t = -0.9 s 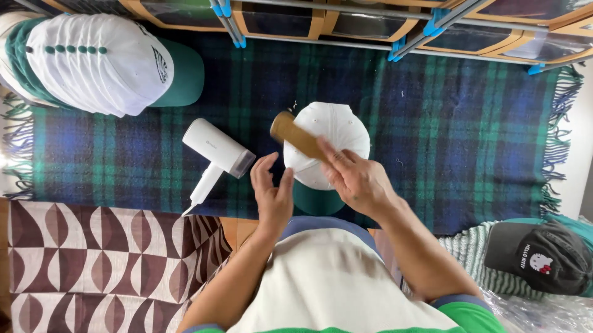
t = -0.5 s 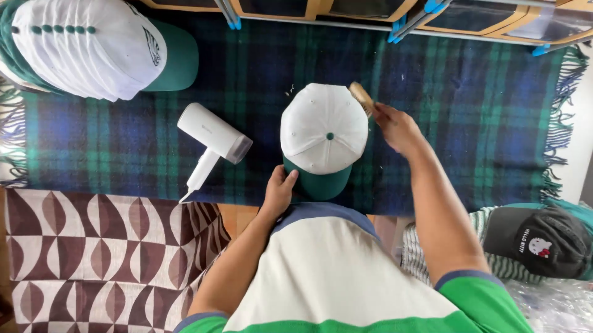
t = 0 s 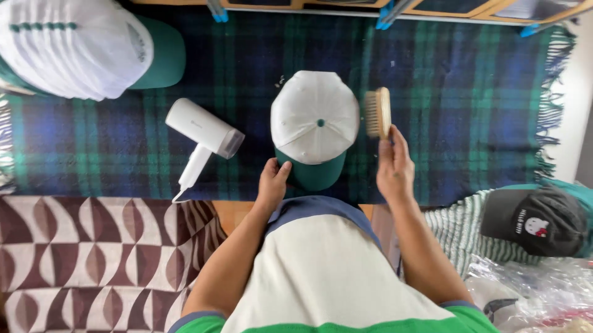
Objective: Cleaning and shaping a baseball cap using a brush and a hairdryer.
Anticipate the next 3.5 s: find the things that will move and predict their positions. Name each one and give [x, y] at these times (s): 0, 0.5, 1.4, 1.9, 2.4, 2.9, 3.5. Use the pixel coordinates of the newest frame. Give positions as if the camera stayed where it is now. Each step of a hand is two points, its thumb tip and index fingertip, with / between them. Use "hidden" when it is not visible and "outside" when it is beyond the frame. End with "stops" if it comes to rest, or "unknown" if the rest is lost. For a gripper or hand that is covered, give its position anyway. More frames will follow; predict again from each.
wooden brush: [381, 116] [302, 166] [297, 175] [334, 177] [338, 169] [381, 118] [363, 122]
left hand: [287, 163]/[287, 161] [288, 163]/[287, 162] [246, 165]/[278, 163] [281, 164]/[284, 165] [279, 166]/[281, 167] [262, 115]/[262, 97] [306, 70]/[312, 70]
right hand: [386, 143]/[394, 127] [321, 185]/[323, 173] [313, 193]/[329, 190] [347, 189]/[355, 185] [358, 170]/[364, 171] [380, 145]/[383, 151] [366, 148]/[355, 152]

